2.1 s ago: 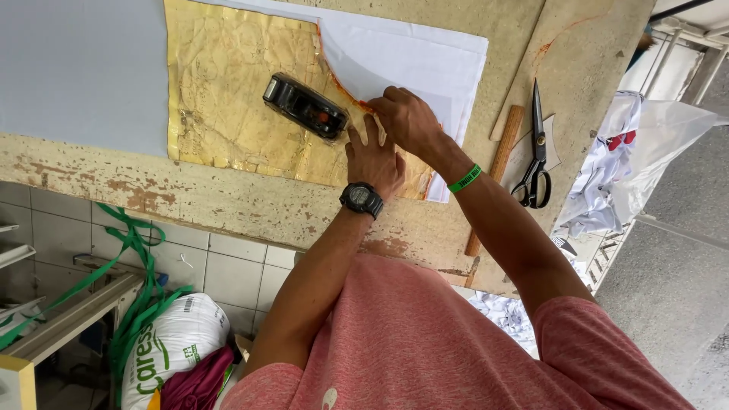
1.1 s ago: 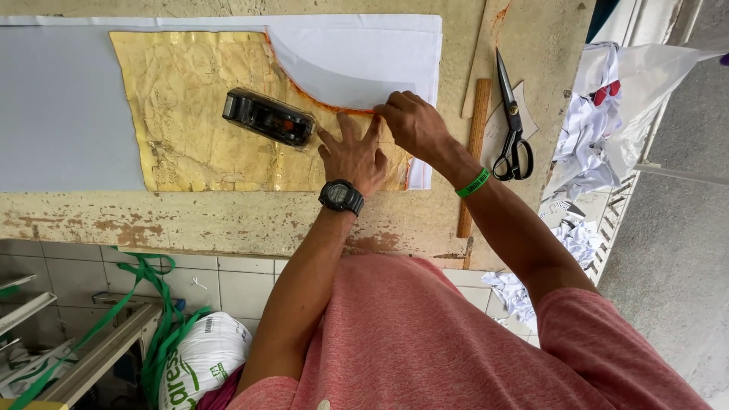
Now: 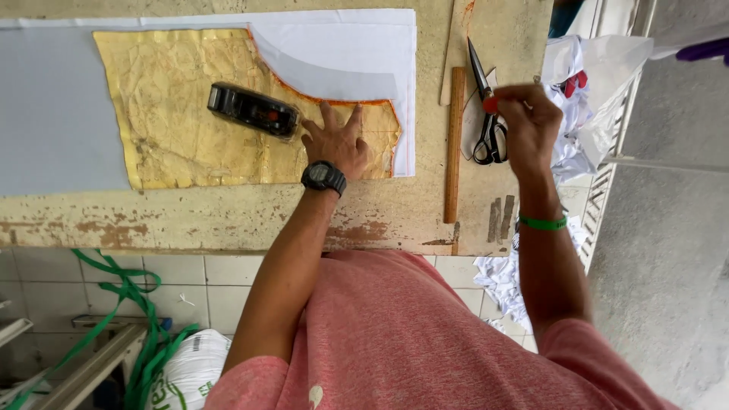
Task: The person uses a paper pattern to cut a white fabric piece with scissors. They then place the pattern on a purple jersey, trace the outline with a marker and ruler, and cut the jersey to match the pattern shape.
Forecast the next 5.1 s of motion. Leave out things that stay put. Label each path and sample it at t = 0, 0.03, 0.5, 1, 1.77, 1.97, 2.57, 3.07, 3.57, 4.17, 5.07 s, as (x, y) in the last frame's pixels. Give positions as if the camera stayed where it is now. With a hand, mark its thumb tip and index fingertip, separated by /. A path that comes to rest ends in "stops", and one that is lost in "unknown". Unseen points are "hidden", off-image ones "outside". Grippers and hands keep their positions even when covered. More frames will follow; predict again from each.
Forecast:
orange tailor's chalk: (490, 105) (492, 113) hidden hidden hidden (472, 152) (486, 196) stops
black tape dispenser: (254, 109) (254, 109) (254, 109) (285, 90) (535, 28) stops
yellow paper pattern: (222, 114) (222, 114) (222, 114) (227, 120) (220, 84) outside outside stops
black tailor's scissors: (486, 100) (486, 100) (486, 100) (486, 100) (486, 100) (486, 100) (486, 100) (492, 96) (415, 236) (396, 195) (394, 216)
left hand: (359, 143)/(356, 107) (358, 142)/(356, 108) (269, 173)/(262, 164) (279, 161)/(245, 146) (168, 117)/(167, 103) outside (308, 49)/(309, 19) (390, 212)/(402, 195) (378, 218)/(392, 205) (427, 245)/(445, 242) (444, 223)/(470, 180)
right hand: (501, 100)/(492, 91) (508, 105)/(498, 97) (304, 160)/(320, 134) (298, 120)/(317, 91) (531, 82)/(533, 59) (474, 154)/(471, 133) (489, 185)/(498, 181) (484, 149)/(499, 123) (402, 270)/(419, 257) (381, 242)/(390, 242) (375, 228)/(390, 240)

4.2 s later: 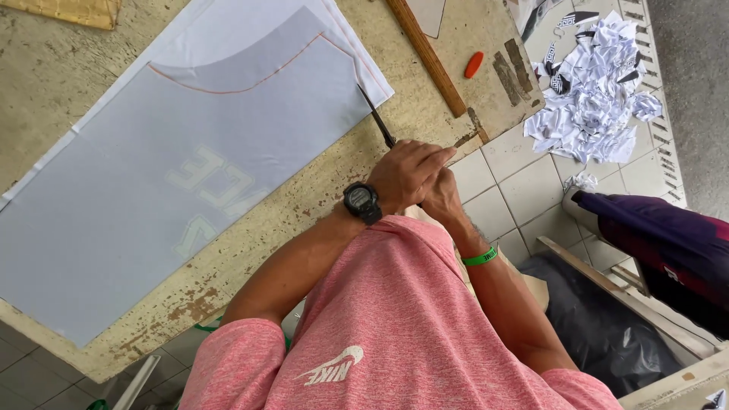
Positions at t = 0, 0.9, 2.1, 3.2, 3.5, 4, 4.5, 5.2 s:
black tailor's scissors: (386, 134) (395, 156) (366, 138) (390, 87) (371, 74) (392, 89) (379, 80) (363, 70)
left hand: (441, 164)/(457, 149) (448, 130)/(446, 68) (433, 119)/(441, 58) (416, 126)/(403, 90) (435, 71)/(419, 33) (429, 24)/outside (416, 12)/outside (394, 19)/outside
right hand: (401, 187)/(411, 181) (384, 180)/(406, 181) (345, 155)/(370, 158) (408, 120)/(415, 107) (408, 114)/(413, 105) (398, 124)/(420, 109) (378, 109)/(397, 97) (363, 101)/(386, 88)

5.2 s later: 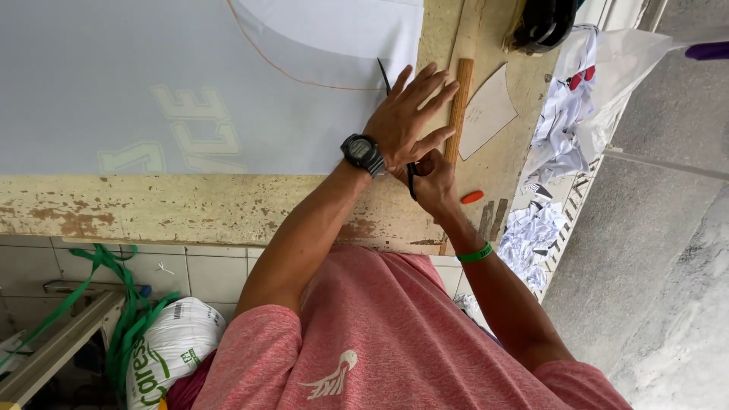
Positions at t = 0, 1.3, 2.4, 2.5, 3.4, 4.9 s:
black tailor's scissors: (404, 142) (450, 112) (442, 93) (443, 94) (407, 97) (331, 113)
left hand: (454, 130)/(459, 83) (397, 165)/(395, 139) (458, 67)/(421, 3) (461, 64)/(423, 1) (429, 50)/outside (371, 53)/outside
right hand: (389, 166)/(410, 168) (478, 150)/(479, 122) (461, 118)/(465, 99) (460, 119)/(458, 99) (414, 121)/(426, 106) (324, 141)/(353, 128)

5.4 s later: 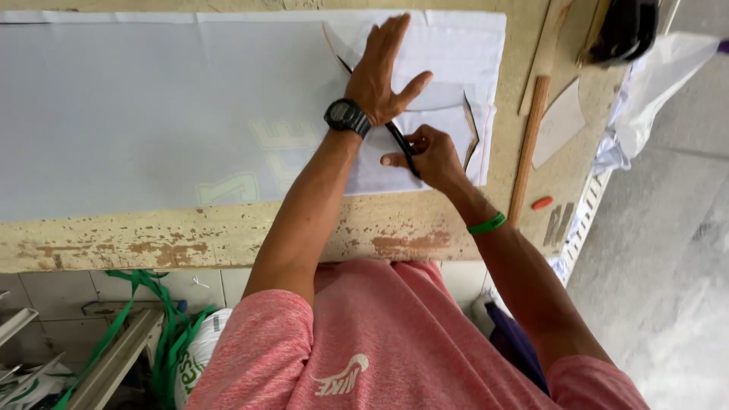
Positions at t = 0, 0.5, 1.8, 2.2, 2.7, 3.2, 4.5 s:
black tailor's scissors: (388, 125) (366, 111) (468, 237) (516, 282) (584, 283) (573, 248) (482, 107)
large white fabric panel: (205, 114) (205, 114) (205, 114) (205, 114) (205, 114) (223, 127) (180, 122)
white fabric offcut: (447, 57) (447, 57) (456, 63) (471, 57) (718, 130) hidden hidden
left hand: (427, 76)/(406, 19) (412, 61)/outside (412, 45)/(421, 43) (463, 70)/(479, 56) (728, 134)/outside (436, 182)/(435, 168) (425, 135)/(438, 116)
right hand: (382, 161)/(409, 152) (355, 146)/(386, 143) (457, 280)/(466, 270) (497, 317)/(503, 306) (565, 317)/(569, 301) (561, 283)/(561, 273) (474, 170)/(503, 134)

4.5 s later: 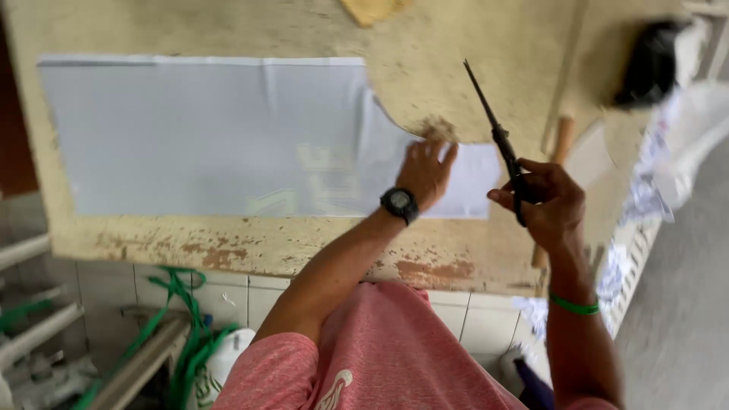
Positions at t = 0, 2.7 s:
black tailor's scissors: (501, 139) (391, 59)
large white fabric panel: (239, 137) (216, 113)
left hand: (450, 164)/(463, 148) (348, 45)/(337, 5)
right hand: (492, 195)/(521, 165) (409, 82)/(415, 63)

